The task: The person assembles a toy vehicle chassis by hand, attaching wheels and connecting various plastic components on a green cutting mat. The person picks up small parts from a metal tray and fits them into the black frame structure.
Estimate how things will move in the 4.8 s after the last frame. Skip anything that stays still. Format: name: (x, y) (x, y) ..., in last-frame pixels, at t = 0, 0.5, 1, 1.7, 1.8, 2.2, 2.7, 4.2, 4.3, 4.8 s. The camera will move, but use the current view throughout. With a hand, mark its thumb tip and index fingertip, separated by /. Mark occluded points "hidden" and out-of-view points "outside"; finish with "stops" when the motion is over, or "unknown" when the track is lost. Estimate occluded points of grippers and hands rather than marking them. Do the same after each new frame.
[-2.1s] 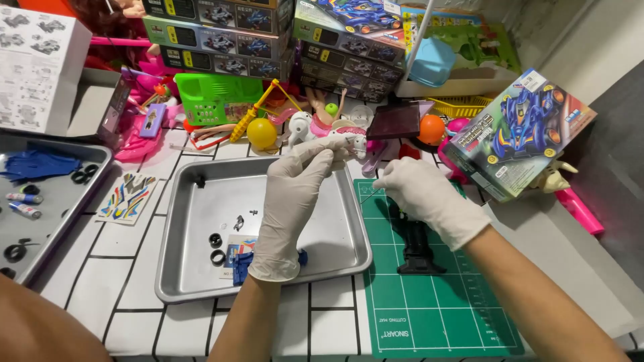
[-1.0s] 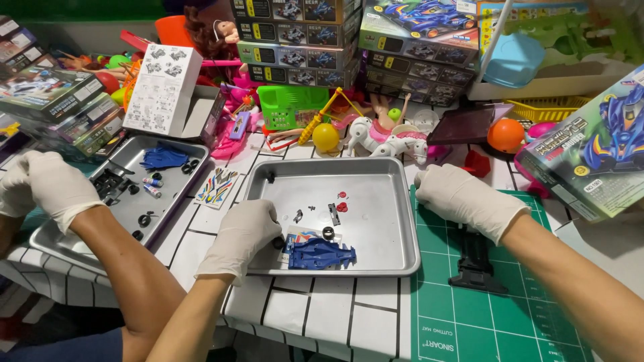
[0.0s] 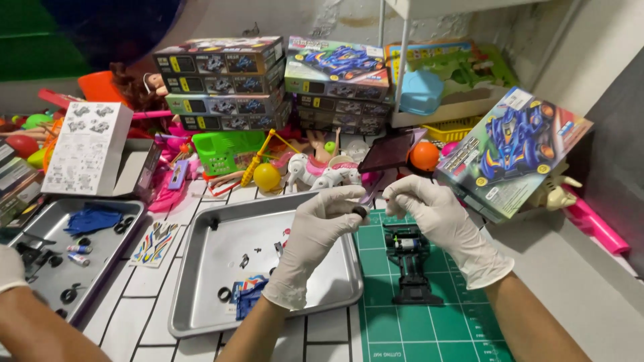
small black wheel hub: (359, 212) (375, 201) (363, 196) (363, 196) (363, 194) (364, 191) (367, 189) (371, 195) (371, 196) (367, 206)
left hand: (373, 217)/(365, 189) (384, 235)/(379, 208) (383, 234)/(372, 213) (375, 238)/(369, 216) (373, 236)/(368, 216) (374, 237)/(368, 217) (375, 237)/(369, 217) (370, 225)/(369, 203) (371, 223)/(375, 213) (373, 222)/(383, 226)
right hand: (391, 198)/(381, 197) (407, 219)/(400, 214) (394, 235)/(387, 229) (397, 227)/(385, 231) (396, 228)/(383, 225) (398, 228)/(388, 230) (399, 225)/(390, 226) (403, 216)/(392, 215) (405, 212)/(391, 212) (412, 221)/(386, 218)

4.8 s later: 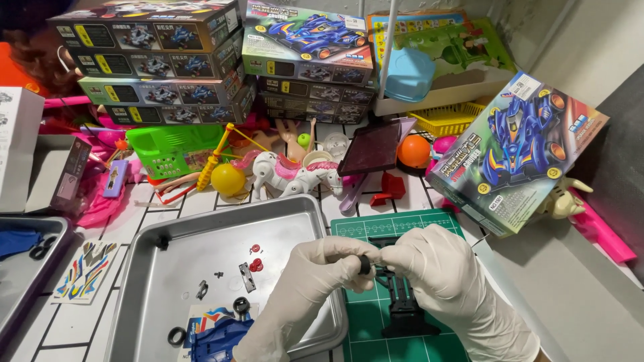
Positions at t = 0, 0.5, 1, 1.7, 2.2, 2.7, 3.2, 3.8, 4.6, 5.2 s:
small black wheel hub: (364, 264) (365, 273) (368, 270) (367, 270) (376, 274) (379, 278) (365, 266) (370, 278) (368, 280) (371, 264)
left hand: (365, 256)/(376, 257) (359, 275)/(374, 267) (365, 270)/(377, 263) (366, 260)/(384, 268) (377, 273)/(390, 271) (380, 282)/(371, 274) (362, 253)/(376, 257) (372, 267)/(375, 269) (369, 276)/(369, 272) (382, 274)/(371, 253)
right hand: (413, 252)/(381, 251) (424, 258)/(387, 263) (399, 255)/(379, 257) (398, 271)/(377, 253) (401, 261)/(383, 264) (410, 255)/(395, 270) (406, 269)/(386, 251) (402, 265)/(386, 259) (421, 259)/(392, 267) (433, 254)/(392, 250)

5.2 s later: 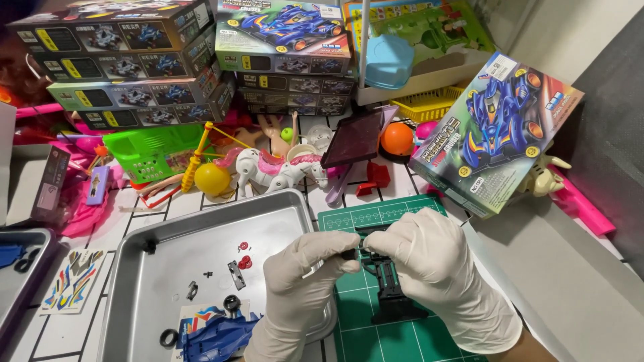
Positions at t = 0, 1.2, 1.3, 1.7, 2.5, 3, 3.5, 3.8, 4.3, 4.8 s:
small black wheel hub: (349, 253) (341, 245) (342, 239) (343, 243) (346, 250) (351, 245) (349, 236) (349, 239) (358, 226) (376, 241)
black rubber tire: (169, 338) (169, 338) (169, 338) (169, 338) (169, 338) (169, 338) (169, 338) (188, 318) (230, 274) (346, 232)
left hand: (360, 263)/(347, 242) (350, 256)/(340, 233) (346, 251)/(340, 225) (349, 253)/(339, 233) (352, 260)/(344, 242) (352, 262)/(347, 235) (168, 329)/(163, 323) (173, 347)/(180, 336) (228, 278)/(242, 260) (347, 236)/(359, 217)
right hand: (409, 240)/(369, 238) (388, 232)/(359, 231) (395, 231)/(358, 228) (407, 248)/(363, 237) (396, 239)/(359, 238) (377, 226)/(360, 227) (368, 228)/(356, 229) (368, 229)/(361, 231) (384, 220)/(367, 221) (395, 239)/(387, 232)

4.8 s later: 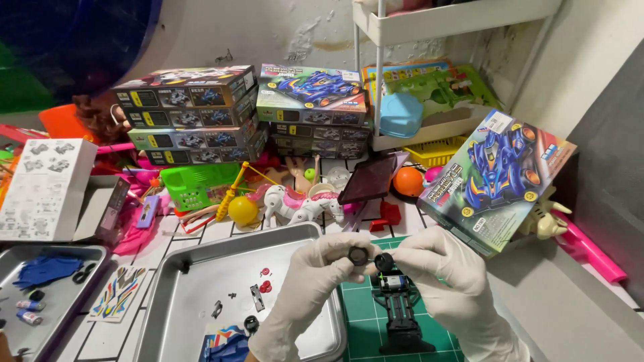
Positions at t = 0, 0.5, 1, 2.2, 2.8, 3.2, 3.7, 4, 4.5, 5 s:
small black wheel hub: (383, 261) (372, 266) (370, 255) (371, 273) (367, 279) (370, 268) (367, 271) (366, 273) (367, 267) (364, 272)
black rubber tire: (358, 255) (362, 267) (363, 255) (368, 273) (364, 279) (368, 267) (364, 270) (364, 272) (365, 267) (363, 272)
left hand: (359, 259)/(370, 243) (361, 281)/(360, 256) (364, 268)/(362, 243) (365, 276)/(365, 263) (364, 282)/(361, 268) (362, 272)/(363, 248) (366, 282)/(362, 260) (369, 289)/(362, 262) (365, 278)/(359, 258) (363, 283)/(361, 261)
right hand: (400, 261)/(392, 254) (403, 259)/(378, 253) (401, 250)/(376, 246) (380, 268)/(368, 260) (375, 273)/(363, 267) (383, 262)/(371, 258) (385, 264)/(368, 262) (374, 274)/(371, 273) (389, 262)/(370, 253) (381, 273)/(365, 260)

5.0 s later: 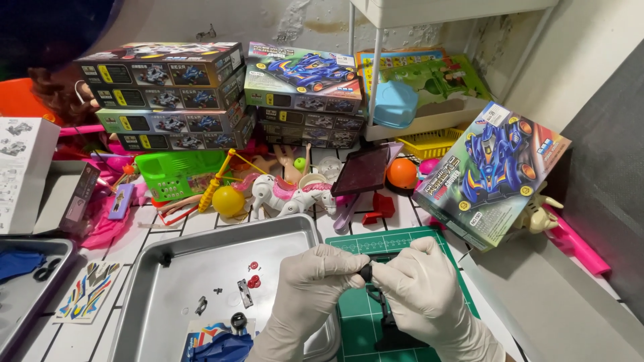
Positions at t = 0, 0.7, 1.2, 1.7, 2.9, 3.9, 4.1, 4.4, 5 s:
black toy car chassis: (386, 310) (386, 310) (386, 310) (386, 310) (386, 310) (386, 310) (402, 312) (401, 304) (392, 273)
small black wheel hub: (366, 271) (368, 272) hidden hidden hidden (401, 237) (417, 229) (426, 226) (423, 227)
black rubber tire: (365, 271) (367, 272) hidden hidden (360, 252) (401, 237) (417, 229) (426, 226) (436, 215)
left hand: (365, 283)/(363, 260) (371, 281)/(366, 261) (365, 262)/(365, 252) (363, 263)/(365, 252) (363, 260)/(360, 243) (375, 259)/(369, 237) (406, 296)/(396, 243) (394, 284)/(388, 255) (374, 256)/(365, 237)
right hand: (384, 272)/(368, 258) (383, 269)/(370, 263) (382, 258)/(367, 248) (381, 256)/(367, 250) (380, 256)/(372, 252) (405, 221)/(405, 228) (419, 209)/(420, 221) (431, 203)/(421, 215) (437, 203)/(426, 188)

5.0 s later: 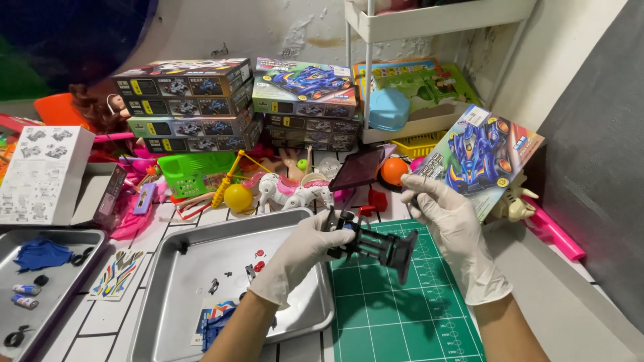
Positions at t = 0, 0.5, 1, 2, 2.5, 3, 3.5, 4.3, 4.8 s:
black toy car chassis: (370, 244) (355, 217) (359, 267) (337, 249) (341, 251) stops
small black wheel hub: (406, 214) (404, 215) hidden hidden hidden hidden (382, 228) stops
black rubber tire: (416, 202) (404, 215) (388, 245) (401, 226) (395, 226) (389, 227) (382, 228) stops
left hand: (360, 236)/(355, 223) (345, 229)/(342, 226) (367, 254)/(377, 256) (352, 238)/(352, 227) (357, 244)/(358, 235) (358, 244)/(357, 234) (350, 237)/(358, 225) (349, 237)/(353, 225) (340, 235)/(347, 221)
right hand: (416, 191)/(407, 179) (403, 205)/(393, 206) (379, 236)/(375, 245) (389, 231)/(385, 225) (387, 228)/(379, 221) (384, 224)/(374, 220) (378, 239)/(376, 218) (381, 239)/(384, 217) (382, 236)/(383, 217)

